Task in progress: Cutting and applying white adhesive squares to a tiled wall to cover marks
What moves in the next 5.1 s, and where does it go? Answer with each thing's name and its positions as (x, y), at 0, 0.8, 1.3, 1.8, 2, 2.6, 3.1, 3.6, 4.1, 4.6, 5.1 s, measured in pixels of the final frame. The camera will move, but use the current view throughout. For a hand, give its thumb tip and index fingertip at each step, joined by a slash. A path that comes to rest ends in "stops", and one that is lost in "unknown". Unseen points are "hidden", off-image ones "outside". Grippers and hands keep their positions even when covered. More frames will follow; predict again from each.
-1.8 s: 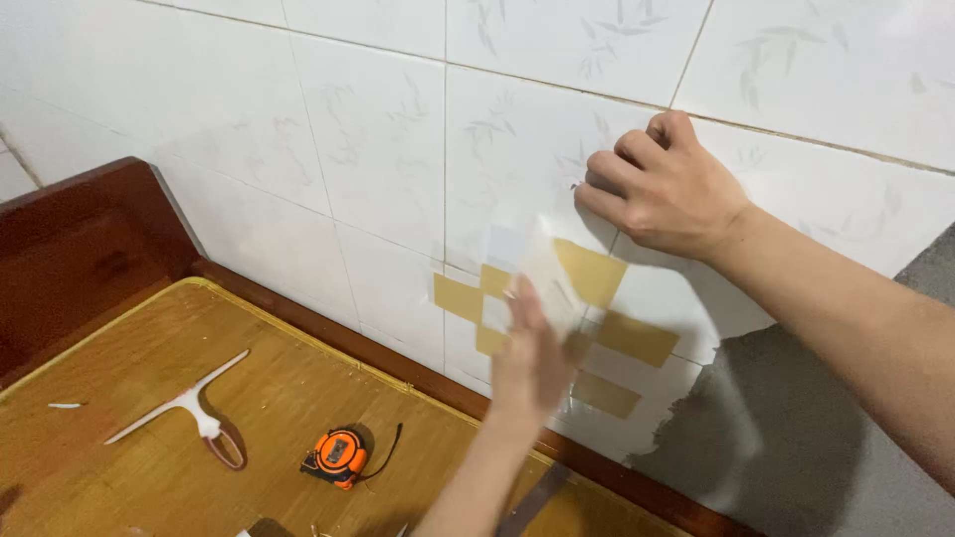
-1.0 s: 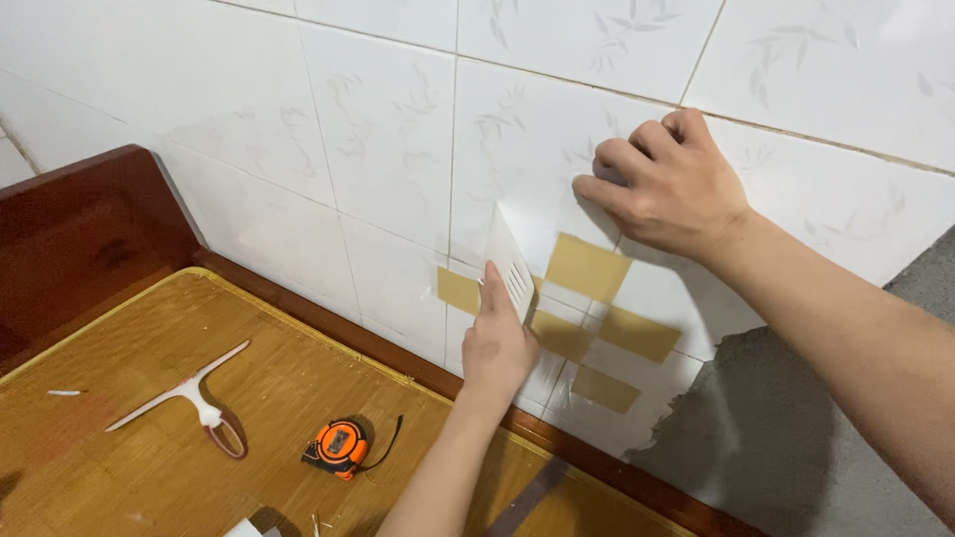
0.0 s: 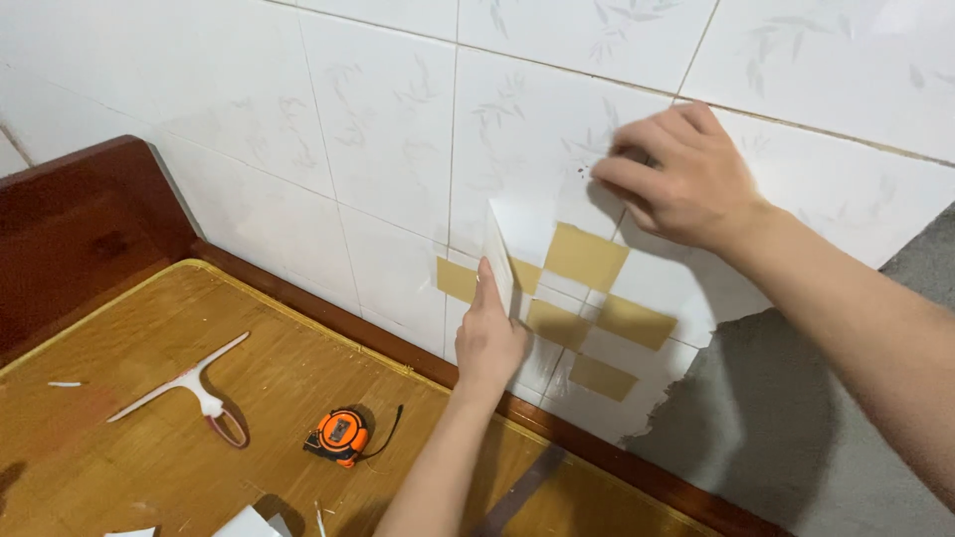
white slotted plastic scraper: (498, 261) (521, 266) (559, 286) (576, 293) (568, 285) (562, 340) (534, 287) (532, 261) (562, 251) (526, 225) (515, 230)
left hand: (507, 328)/(478, 260) (536, 323)/(506, 264) (547, 352)/(533, 281) (548, 317)/(567, 258) (513, 305)/(563, 249) (512, 353)/(555, 323) (516, 345)/(512, 279) (522, 324)/(511, 271) (560, 312)/(553, 305) (562, 282)/(525, 254) (547, 298)/(511, 269)
right hand: (607, 170)/(604, 167) (639, 282)/(622, 231) (636, 283)/(624, 231) (679, 308)/(654, 256) (673, 304)/(653, 254) (676, 300)/(664, 255) (675, 303)/(656, 255) (673, 299)/(662, 252) (565, 296)/(538, 283) (521, 290)/(511, 261) (525, 297)/(516, 267)

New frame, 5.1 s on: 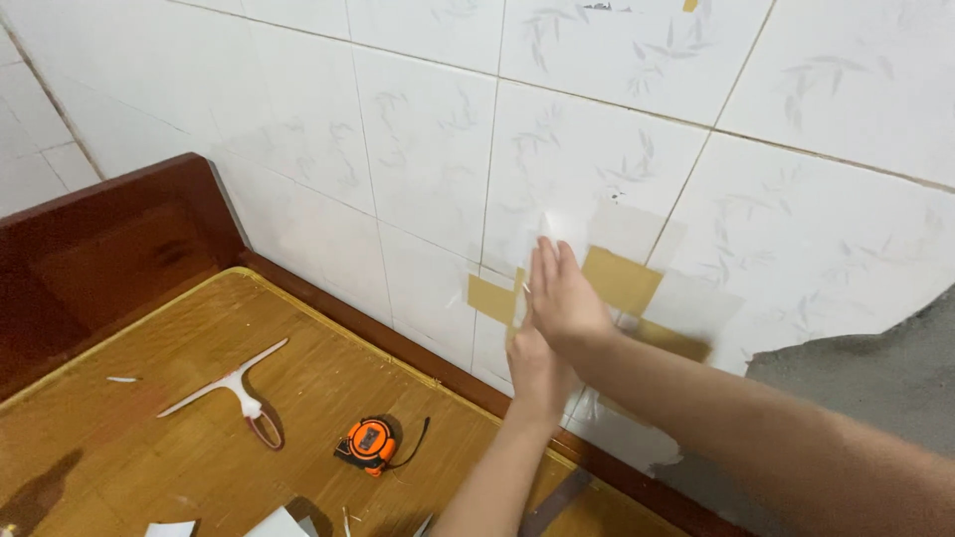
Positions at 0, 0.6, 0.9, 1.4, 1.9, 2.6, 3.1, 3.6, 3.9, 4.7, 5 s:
white slotted plastic scraper: (543, 251) (589, 315) (565, 412) (473, 476) (464, 500) stops
plain white adhesive square: outside outside outside outside outside (265, 526) outside outside outside outside outside
white adhesive square with lined backing: hidden hidden hidden hidden outside (407, 489) outside outside stops
thin white paper strips: outside outside outside outside (334, 489) (355, 498) (370, 504) (394, 517) (431, 469) (450, 497) (434, 499)
left hand: (572, 318)/(537, 287) (615, 358)/(594, 324) (525, 434)/(534, 396) outside outside (274, 518)/(285, 510) outside outside outside outside (383, 533)/(384, 532)
right hand: (550, 316)/(543, 286) (590, 346)/(583, 304) (581, 423)/(575, 407) (478, 531)/(472, 470) (366, 534)/(351, 524) (390, 490)/(391, 470) outside (393, 508)/(347, 501) (416, 461)/(405, 475) (433, 475)/(433, 497) (420, 453)/(415, 477)

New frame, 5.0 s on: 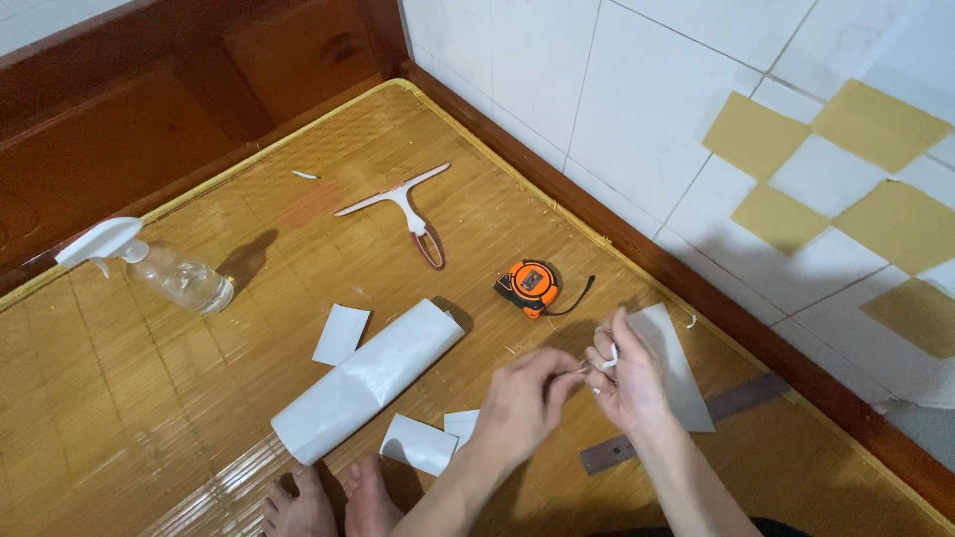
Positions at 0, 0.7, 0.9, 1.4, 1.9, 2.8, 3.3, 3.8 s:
plain white adhesive square: (418, 445) (418, 445) (418, 445) (418, 445) (410, 440) (437, 399) (596, 306) (648, 271)
thin white paper strips: (610, 358) (605, 347) (603, 344) (575, 348) hidden hidden hidden hidden
left hand: (579, 376)/(579, 375) (610, 386)/(608, 340) (612, 388)/(621, 393) (577, 372)/(575, 372) (295, 441)/(299, 428) (324, 471)/(305, 472) unknown
right hand: (619, 308)/(608, 330) (605, 350)/(590, 306) (608, 327)/(602, 299) (620, 335)/(571, 292) (411, 459)/(429, 402) (440, 416)/(461, 421) (619, 333)/(603, 301) (653, 298)/(644, 281)

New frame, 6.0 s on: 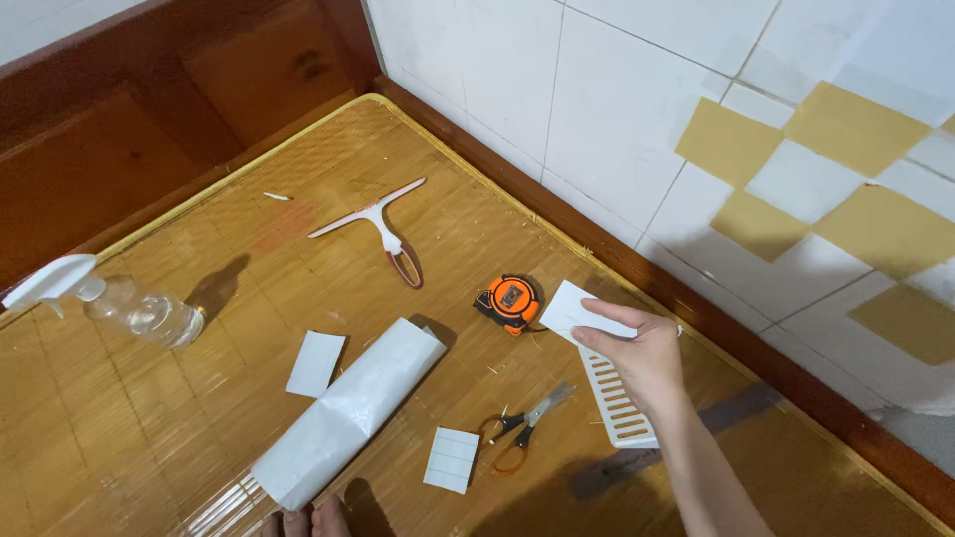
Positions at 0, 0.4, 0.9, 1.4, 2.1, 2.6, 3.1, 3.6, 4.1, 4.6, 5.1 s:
scissors with black and orange handles: (525, 422) (531, 419) (500, 398) (490, 412) (488, 424) (488, 424) (488, 424) (486, 420) (485, 414) (450, 383) (453, 387)
plain white adhesive square: (586, 316) (582, 318) (585, 319) (539, 354) (522, 373) (523, 373) (524, 376) (522, 378) (520, 381) (512, 403) (515, 374)
right hand: (574, 334)/(584, 303) (571, 336)/(581, 304) (575, 336)/(584, 305) (530, 366)/(532, 338) (515, 386)/(515, 357) (515, 388)/(514, 358) (516, 391)/(514, 362) (513, 395)/(510, 366) (511, 399)/(508, 364) (508, 423)/(503, 340) (506, 385)/(515, 336)

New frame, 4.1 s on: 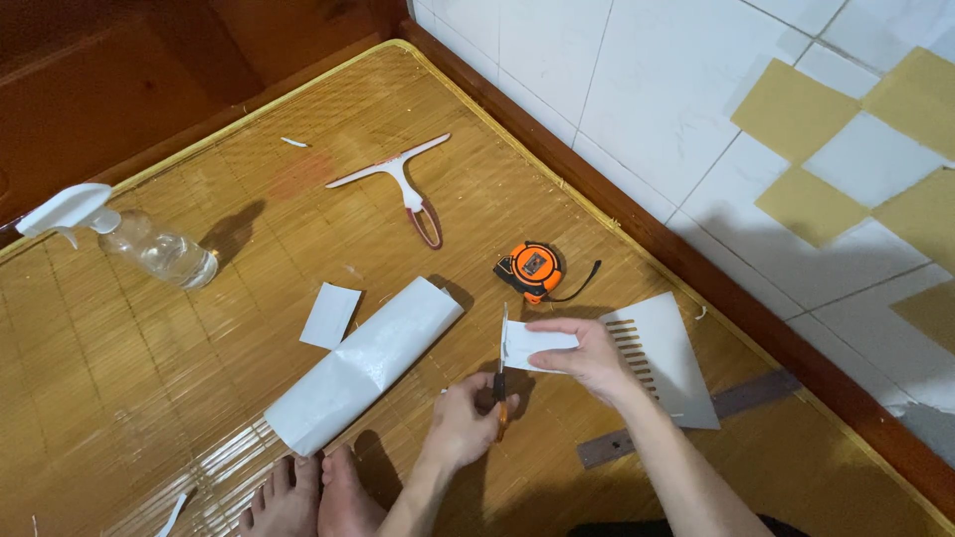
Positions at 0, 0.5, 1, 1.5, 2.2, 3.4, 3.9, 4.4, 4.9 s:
scissors with black and orange handles: (501, 376) (469, 343) (471, 346) (515, 391) (513, 387) (512, 382) (476, 361) (484, 367) hidden
plain white adhesive square: (539, 346) (532, 366) (535, 339) (571, 325) (573, 328) (564, 333) (551, 339) (531, 345) (519, 323)
left hand: (514, 399)/(513, 393) (497, 363)/(485, 344) (506, 369)/(493, 353) (507, 430)/(518, 402) (499, 428)/(520, 389) (499, 420)/(519, 377) (489, 396)/(472, 382) (481, 379)/(470, 374) (515, 329)/(511, 332)
right hand: (529, 363)/(527, 328) (526, 386)/(526, 304) (525, 348)/(537, 301) (551, 330)/(558, 288) (551, 333)/(558, 282) (544, 342)/(548, 282) (536, 350)/(538, 305) (532, 340)/(525, 344) (528, 327)/(534, 304)

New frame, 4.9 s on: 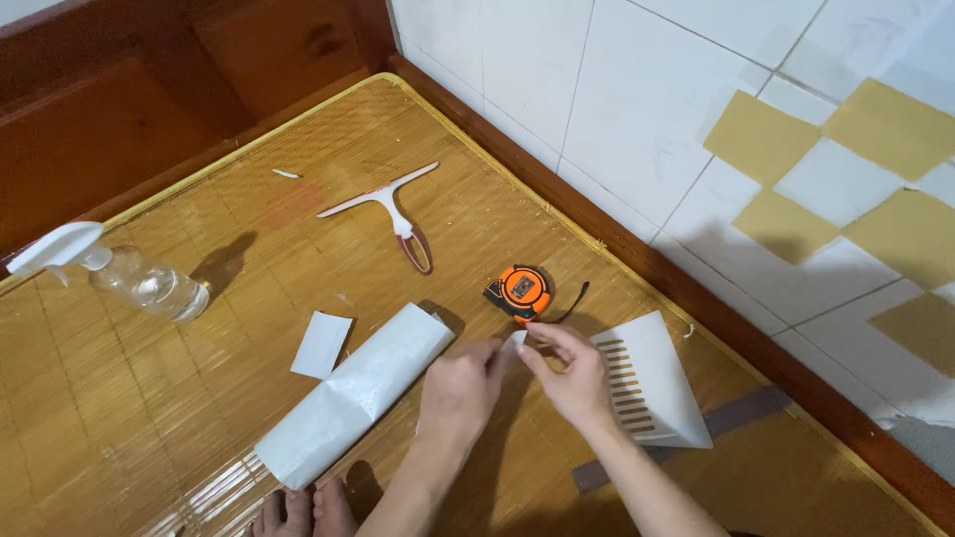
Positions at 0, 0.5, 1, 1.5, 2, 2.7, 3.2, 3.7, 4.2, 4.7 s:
plain white adhesive square: (512, 346) (502, 356) (499, 360) (492, 414) (484, 428) (485, 430) (492, 422) (524, 405) (528, 404) (533, 403)
left hand: (508, 352)/(504, 355) (499, 375)/(505, 352) (500, 367)/(502, 368) (495, 387)/(503, 379) (488, 399)/(493, 390) (492, 400)/(491, 397) (500, 391)/(502, 385) (526, 382)/(538, 377) (535, 372)/(545, 362) (535, 366)/(550, 365)
right hand: (521, 350)/(525, 326) (514, 360)/(509, 336) (512, 366)/(508, 333) (507, 383)/(504, 346) (497, 393)/(496, 353) (496, 395)/(491, 357) (506, 390)/(496, 347) (536, 376)/(512, 333) (542, 367)/(521, 323) (546, 362)/(530, 312)

